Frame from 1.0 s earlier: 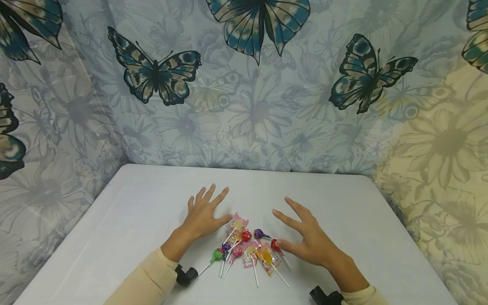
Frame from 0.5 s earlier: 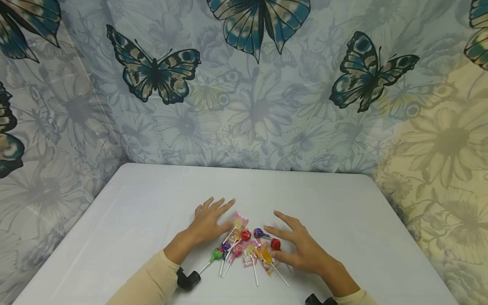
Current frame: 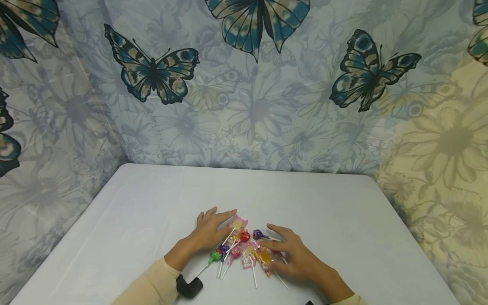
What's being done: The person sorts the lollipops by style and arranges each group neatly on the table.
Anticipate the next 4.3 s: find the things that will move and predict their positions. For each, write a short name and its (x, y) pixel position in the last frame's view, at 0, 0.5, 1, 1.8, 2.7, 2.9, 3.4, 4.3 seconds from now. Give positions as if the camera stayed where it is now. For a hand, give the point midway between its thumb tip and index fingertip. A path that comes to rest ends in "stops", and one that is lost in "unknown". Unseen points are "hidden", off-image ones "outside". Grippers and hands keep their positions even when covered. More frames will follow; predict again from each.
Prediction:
flat yellow lollipop in pink wrapper: (237, 225) (239, 226) (235, 220) (225, 200) (214, 181) (214, 179) (214, 181) (210, 181)
left hand: (240, 220) (241, 226) (240, 218) (227, 201) (215, 181) (215, 179) (215, 180) (211, 182)

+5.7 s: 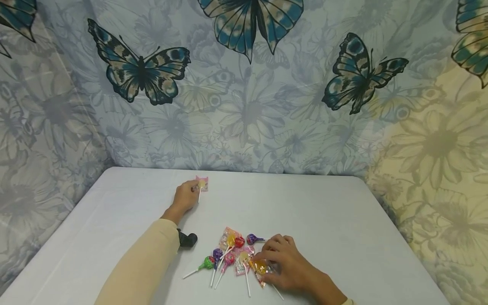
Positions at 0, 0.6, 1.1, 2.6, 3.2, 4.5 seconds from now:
flat orange lollipop in clear wrapper: (261, 267) (261, 258) (262, 250) (254, 176) (236, 165) (222, 182)
right hand: (261, 272) (266, 259) (271, 249) (265, 176) (246, 164) (231, 180)

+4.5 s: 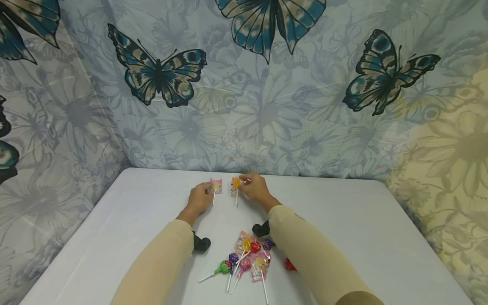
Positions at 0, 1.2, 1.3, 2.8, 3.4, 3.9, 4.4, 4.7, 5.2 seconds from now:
right hand: (245, 183) (248, 184) (249, 182) (282, 211) (276, 246) (268, 261) (265, 263) (263, 266) (262, 269)

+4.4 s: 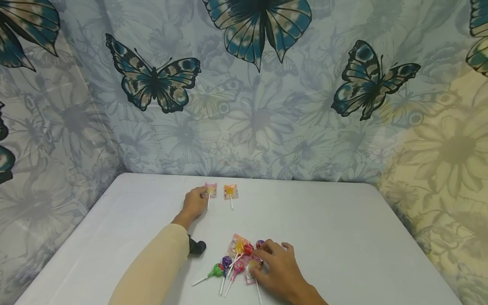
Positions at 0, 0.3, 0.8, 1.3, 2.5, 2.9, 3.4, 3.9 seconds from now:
flat yellow lollipop in pink wrapper: (252, 269) (253, 268) (253, 269) (253, 268) (260, 249) (271, 222) (274, 194) (270, 181)
right hand: (257, 264) (256, 267) (255, 270) (256, 269) (266, 248) (277, 222) (281, 193) (278, 178)

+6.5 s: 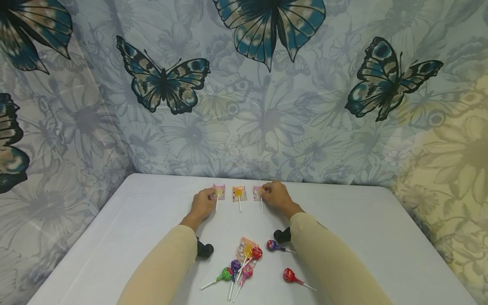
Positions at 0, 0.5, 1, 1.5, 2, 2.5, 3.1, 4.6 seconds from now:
right hand: (269, 191) (271, 189) (275, 181) (279, 182) (285, 189) (284, 208) (265, 227) (251, 254)

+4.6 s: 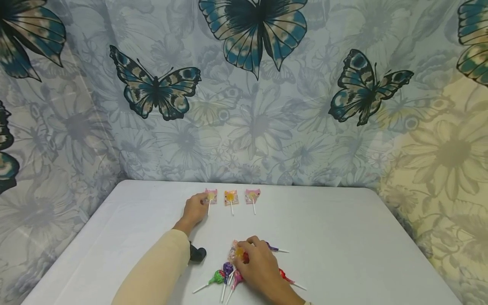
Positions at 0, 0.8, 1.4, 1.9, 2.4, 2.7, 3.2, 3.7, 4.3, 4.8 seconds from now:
flat orange lollipop in clear wrapper: (238, 252) (237, 255) (236, 252) (236, 251) (235, 248) (233, 245) (237, 237) (251, 219) (270, 192) (278, 177)
right hand: (242, 254) (241, 258) (243, 253) (243, 252) (242, 249) (240, 247) (246, 238) (262, 220) (281, 193) (289, 178)

